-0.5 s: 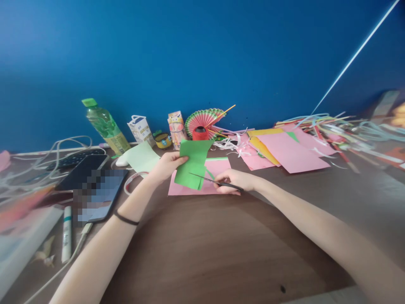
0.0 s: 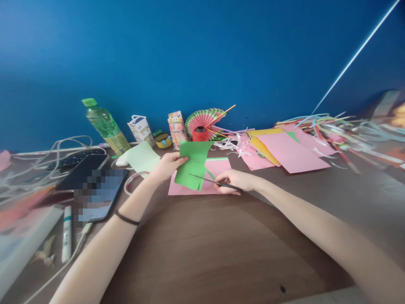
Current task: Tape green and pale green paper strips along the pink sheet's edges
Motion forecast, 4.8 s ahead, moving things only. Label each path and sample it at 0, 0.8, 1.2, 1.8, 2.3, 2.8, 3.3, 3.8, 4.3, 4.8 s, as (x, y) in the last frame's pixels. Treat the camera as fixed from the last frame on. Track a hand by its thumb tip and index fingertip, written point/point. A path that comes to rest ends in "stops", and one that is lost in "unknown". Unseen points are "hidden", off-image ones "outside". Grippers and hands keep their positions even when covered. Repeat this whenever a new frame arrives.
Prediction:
green paper sheet: (193, 164) (175, 149) (157, 144) (155, 155) stops
black-handled scissors: (219, 183) (223, 162) (227, 161) (235, 153) (235, 154) (241, 156) stops
pink sheet with green edge: (205, 182) (205, 182) (205, 182) (216, 177) stops
long green paper strip: (208, 172) (208, 172) (208, 172) (208, 172) (208, 172) (214, 167) (215, 166) (213, 170) (211, 174) (220, 183)
short green paper strip: hidden (199, 198) (199, 198) (199, 198) (199, 198) (215, 197) (210, 192) (201, 184) stops
left hand: (192, 158)/(191, 161) (174, 151)/(175, 152) (157, 154)/(159, 149) (146, 153)/(132, 137) (210, 188)/(206, 189) (215, 199)/(205, 191) (211, 193)/(201, 189) (198, 179)/(196, 180) (192, 174)/(193, 173) (200, 180)/(197, 178)
right hand: (224, 189)/(222, 192) (218, 171)/(219, 167) (230, 168)/(227, 156) (241, 158)/(234, 149) (238, 158)/(232, 157) (221, 172)/(229, 172) (221, 173)/(230, 174) (223, 173)/(215, 170) (217, 184)/(208, 175) (218, 180)/(216, 173)

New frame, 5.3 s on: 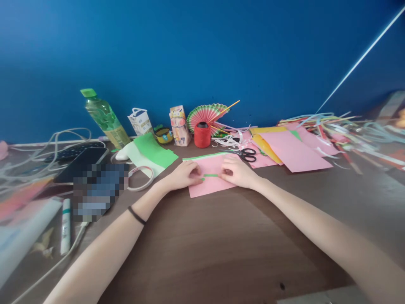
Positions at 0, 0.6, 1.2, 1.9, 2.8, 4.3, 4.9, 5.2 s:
short green paper strip: (202, 180) (200, 179) (199, 179) (198, 179) (196, 179) stops
left hand: (202, 181)/(198, 177) (198, 177)/(199, 177) (198, 177)/(198, 178) (198, 177)/(198, 177) (198, 176)/(198, 176) (196, 178)/(197, 174) stops
right hand: (219, 175)/(226, 177) (216, 174)/(208, 173) (216, 182)/(206, 183) (215, 182)/(206, 180) (214, 184)/(204, 181) (212, 185)/(201, 181) stops

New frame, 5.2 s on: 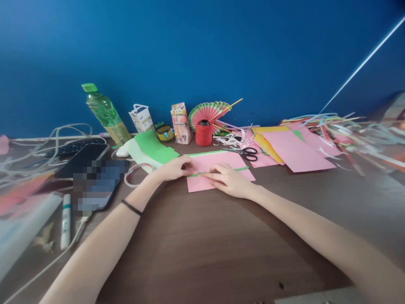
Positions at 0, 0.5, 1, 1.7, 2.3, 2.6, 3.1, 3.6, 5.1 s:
white tape roll: (139, 174) (139, 174) (139, 174) (170, 161) (215, 174) (218, 170) (211, 164) (202, 162) (212, 165)
left hand: (194, 173)/(195, 170) (194, 175)/(196, 171) (172, 157)/(168, 163) (172, 157)/(170, 161) (216, 162)/(223, 167) (220, 182)/(230, 159) (218, 170)/(219, 157) (216, 169)/(217, 159) (216, 166)/(211, 162)
right hand: (212, 182)/(201, 177) (211, 183)/(203, 177) (215, 178)/(208, 175) (220, 168)/(211, 170) (220, 162)/(211, 158) (222, 157)/(214, 153) (223, 161)/(209, 153) (223, 164)/(210, 161) (217, 165)/(219, 165)

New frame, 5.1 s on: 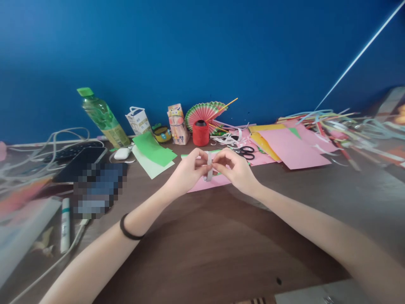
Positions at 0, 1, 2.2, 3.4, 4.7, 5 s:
left hand: (212, 166)/(207, 162) (211, 160)/(204, 162) (210, 163)/(202, 149) (212, 170)/(210, 157) (208, 164)/(204, 150) (211, 170)/(208, 152)
right hand: (213, 165)/(215, 165) (214, 169)/(214, 173) (214, 170)/(212, 174) (216, 168)/(215, 170) stops

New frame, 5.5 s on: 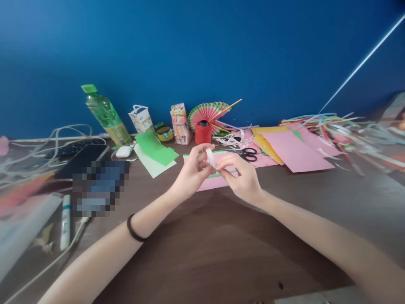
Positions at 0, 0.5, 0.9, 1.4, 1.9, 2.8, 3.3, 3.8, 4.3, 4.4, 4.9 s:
white tape roll: (208, 160) (206, 159) (205, 159) (202, 160) (208, 170) (203, 175) (196, 169) (176, 161) (171, 161) stops
white piece of tape: hidden hidden hidden hidden (217, 161) (217, 163) (224, 166) (213, 169) (213, 171) stops
left hand: (215, 170)/(212, 149) (213, 166)/(209, 146) (215, 171)/(211, 145) (209, 164)/(208, 141) (213, 173)/(218, 150) (211, 172)/(222, 155) (204, 166)/(213, 149) (179, 166)/(185, 160) (192, 176)/(195, 177) stops
right hand: (221, 169)/(219, 174) (220, 171)/(216, 177) (220, 169)/(218, 173) (220, 171)/(217, 170) (223, 161)/(226, 155) (223, 162)/(225, 155) (224, 159)/(223, 154) (219, 161)/(221, 162) (217, 164)/(221, 164) stops

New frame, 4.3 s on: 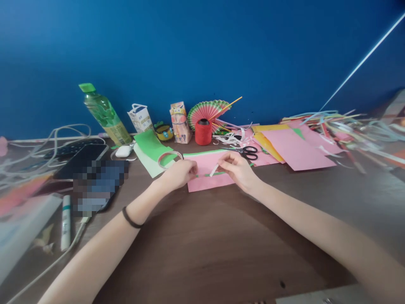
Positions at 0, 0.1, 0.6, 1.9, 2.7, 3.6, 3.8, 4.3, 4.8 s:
short green paper strip: (194, 176) (194, 176) (196, 175) (209, 181) stops
white piece of tape: (214, 170) (214, 170) (215, 171) (212, 173) (211, 176) stops
left hand: (192, 175)/(196, 176) (192, 175)/(196, 176) (191, 175)/(197, 176) (212, 177)/(209, 179) (212, 181)/(209, 181) (213, 182)/(211, 183) (213, 182)/(212, 183) (212, 183)/(214, 185) (212, 179)/(213, 183)
right hand: (218, 163)/(221, 163) (218, 162)/(221, 162) (218, 163)/(221, 163) (213, 177)/(212, 164) (212, 180)/(210, 169) (212, 181)/(208, 175) stops

